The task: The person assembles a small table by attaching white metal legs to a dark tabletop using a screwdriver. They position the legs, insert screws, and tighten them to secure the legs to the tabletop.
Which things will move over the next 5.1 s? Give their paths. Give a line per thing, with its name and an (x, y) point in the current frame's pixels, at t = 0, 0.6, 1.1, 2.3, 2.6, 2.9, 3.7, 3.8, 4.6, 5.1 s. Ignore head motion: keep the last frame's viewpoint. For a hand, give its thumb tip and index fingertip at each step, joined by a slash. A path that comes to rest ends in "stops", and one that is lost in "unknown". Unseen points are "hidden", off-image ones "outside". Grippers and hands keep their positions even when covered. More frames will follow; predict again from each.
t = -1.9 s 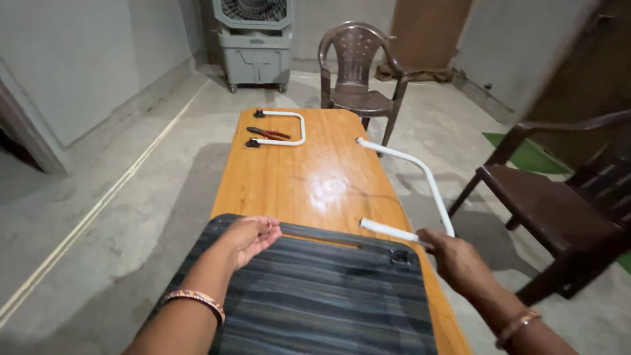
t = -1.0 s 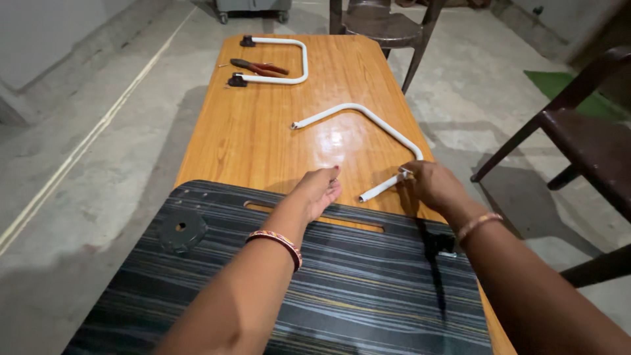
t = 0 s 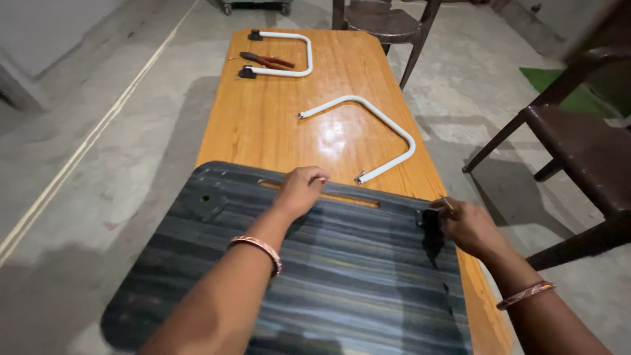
dark striped tabletop: (301, 261) (319, 266) (323, 265) (339, 263) (350, 293) (350, 268) (346, 184) (354, 178) (353, 226) (311, 235)
small yellow screwdriver: (448, 205) (461, 238) (463, 281) (420, 225) (386, 182) (380, 149) (377, 94) (383, 98) (553, 170) (407, 246)
left hand: (323, 180)/(327, 175) (213, 255)/(164, 235) (189, 269)/(147, 268) (95, 152)/(125, 179) (87, 162)/(63, 131) (113, 149)/(66, 84) (243, 106)/(254, 78) (247, 103)/(253, 80) (128, 121)/(186, 129) (22, 225)/(168, 179)
right hand: (444, 218)/(436, 206) (444, 257)/(456, 266) (450, 304)/(457, 283) (409, 258)/(421, 246) (400, 230)/(410, 197) (390, 200)/(400, 169) (387, 123)/(397, 110) (386, 119)/(395, 106) (454, 107)/(501, 178) (343, 243)/(329, 270)

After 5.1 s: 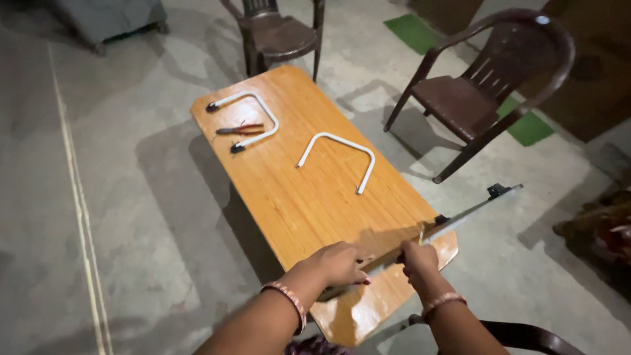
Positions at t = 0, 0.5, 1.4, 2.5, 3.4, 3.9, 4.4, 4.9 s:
dark striped tabletop: (404, 248) (406, 236) (413, 244) (366, 212) (386, 226) (344, 232) (315, 220) (330, 216)
small yellow screwdriver: (421, 236) (444, 241) (453, 267) (386, 191) hidden hidden (391, 178) (406, 220)
left hand: (365, 283)/(368, 256) (328, 238)/(329, 222) (331, 239)/(330, 228) (281, 189)/(286, 182) (296, 211)/(310, 205) (307, 266)/(321, 217) (286, 199)/(293, 191) (283, 179)/(292, 179)
right hand: (403, 243)/(402, 252) (426, 246)/(428, 247) (435, 269)/(439, 279) (376, 202)/(396, 198) (415, 173)/(422, 172) (404, 159)/(406, 162) (382, 178)/(381, 185) (400, 221)/(405, 224)

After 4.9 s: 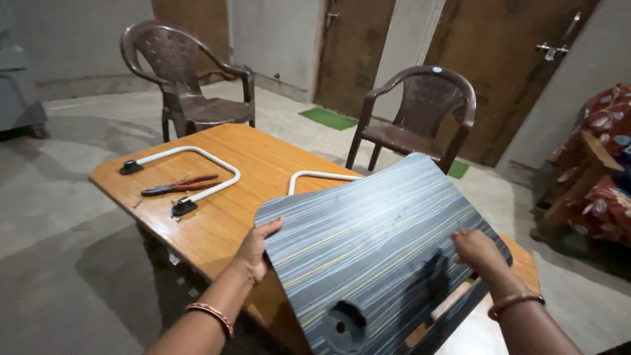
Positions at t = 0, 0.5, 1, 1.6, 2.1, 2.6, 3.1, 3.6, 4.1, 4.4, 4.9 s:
dark striped tabletop: (375, 251) (353, 260) (314, 255) (316, 248) (326, 251) (332, 245) (346, 266) (336, 269) (340, 273) (344, 266) (351, 245)
white U-shaped leg with bare ends: (325, 176) (325, 176) (325, 176) (343, 179) (363, 179) (358, 170) (365, 175) stops
small yellow screwdriver: (459, 231) (433, 212) hidden hidden (414, 212) (406, 199) (386, 231) (365, 307) hidden hidden hidden
left hand: (282, 217)/(293, 216) (281, 199)/(291, 209) (261, 203)/(269, 214) (261, 198)/(268, 208) (280, 194)/(273, 201) (278, 197)/(261, 198) (251, 218)/(242, 207) (217, 259)/(235, 243) (212, 267)/(228, 246) (216, 230)/(226, 214) (215, 170)/(211, 159)
right hand: (455, 234)/(457, 239) (430, 214)/(433, 213) (373, 207)/(385, 207) (384, 216)/(395, 215) (400, 222)/(414, 221) (396, 204)/(410, 204) (371, 242)/(379, 241) (338, 344)/(352, 314) outside/(367, 326) (392, 326)/(386, 296) (459, 248)/(445, 226)

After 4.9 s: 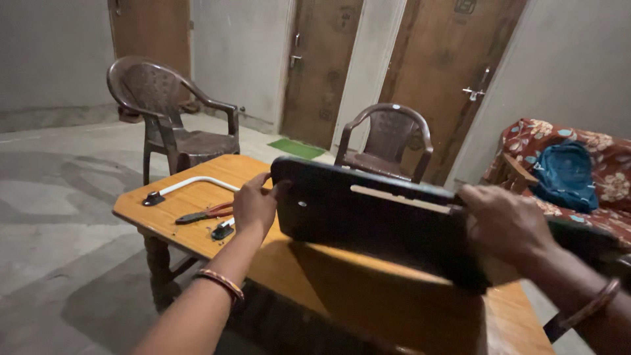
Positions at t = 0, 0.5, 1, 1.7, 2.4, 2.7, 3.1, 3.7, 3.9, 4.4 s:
dark striped tabletop: (404, 222) (407, 224) (362, 227) (341, 241) (344, 255) (345, 258) (355, 254) (350, 246) (336, 241) (288, 217)
white U-shaped leg with black brackets: (219, 182) (219, 182) (219, 182) (219, 182) (219, 182) (219, 182) (219, 182) (219, 182) (219, 182) (223, 195)
small yellow screwdriver: hidden hidden hidden (377, 231) (377, 235) (377, 236) (376, 234) (375, 231) (372, 230) (316, 218)
left hand: (284, 183)/(275, 176) (301, 200)/(294, 204) (293, 232)/(286, 220) (273, 244)/(263, 235) (271, 246)/(261, 241) (270, 247)/(265, 241) (281, 247)/(272, 230) (274, 250)/(267, 235) (274, 249)/(267, 233) (241, 212)/(240, 209)
right hand: (477, 209)/(465, 199) (453, 170)/(452, 158) (409, 220)/(408, 214) (385, 240)/(382, 238) (384, 247)/(382, 247) (383, 247)/(382, 247) (382, 243)/(379, 243) (374, 247)/(373, 244) (374, 242)/(371, 242) (307, 227)/(311, 233)

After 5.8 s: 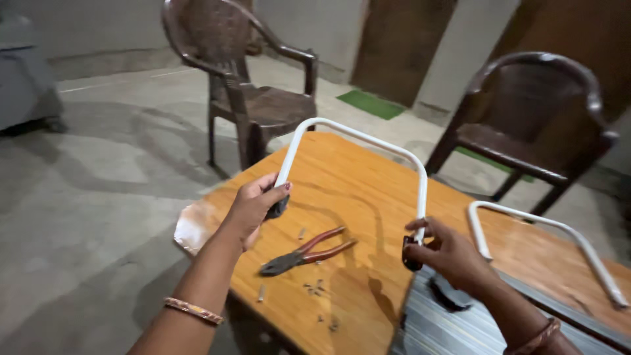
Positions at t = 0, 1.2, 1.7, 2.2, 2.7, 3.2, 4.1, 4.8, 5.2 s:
white U-shaped leg with black brackets: (369, 138) (354, 213) (350, 213) (353, 209) (356, 207) (361, 216) (471, 248) (546, 262) (577, 281)
small yellow screwdriver: hidden (469, 235) (472, 239) (475, 241) (476, 239) (473, 240) hidden (614, 275) (616, 274)
left hand: (289, 188)/(293, 185) (408, 318)/(419, 304) (375, 287)/(398, 284) (392, 287)/(393, 287) (405, 326)/(408, 319) outside outside outside outside
right hand: (406, 248)/(410, 231) (466, 255)/(456, 236) (459, 256)/(461, 240) (467, 259)/(466, 241) (467, 254)/(465, 239) (470, 260)/(464, 243) (472, 263)/(466, 251) (579, 191)/(567, 200) (568, 231)/(568, 214)

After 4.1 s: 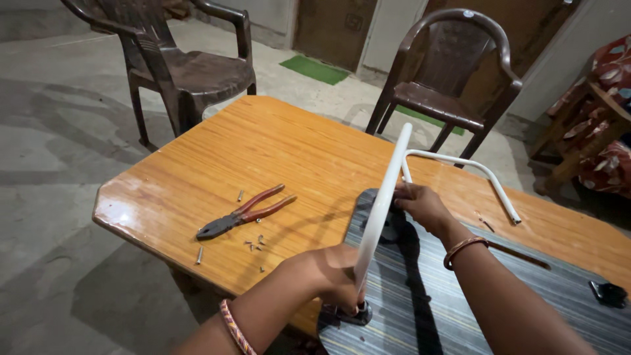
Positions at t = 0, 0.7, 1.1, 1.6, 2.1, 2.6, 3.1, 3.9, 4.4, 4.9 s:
white U-shaped leg with black brackets: (388, 185) (440, 185) (461, 196) (503, 219) (439, 192) (441, 200) (419, 189) (400, 193) (442, 167) (401, 113)
small yellow screwdriver: hidden (488, 187) (490, 187) (513, 204) (468, 178) (468, 191) (446, 185) (444, 210) (505, 229) (469, 116)
left hand: (355, 311)/(354, 300) (361, 309)/(365, 288) (363, 322)/(362, 302) (365, 314)/(367, 298) (356, 317)/(357, 299) (352, 299)/(365, 289) (375, 205)/(371, 185) (389, 191)/(388, 184) (368, 170)/(369, 166) (322, 194)/(314, 187)
right hand: (395, 201)/(390, 191) (462, 119)/(457, 131) (455, 156)/(458, 143) (491, 182)/(489, 161) (434, 142)/(435, 130) (439, 148)/(436, 135) (423, 135)/(413, 125) (428, 171)/(414, 173) (463, 193)/(444, 188) (454, 126)/(452, 123)

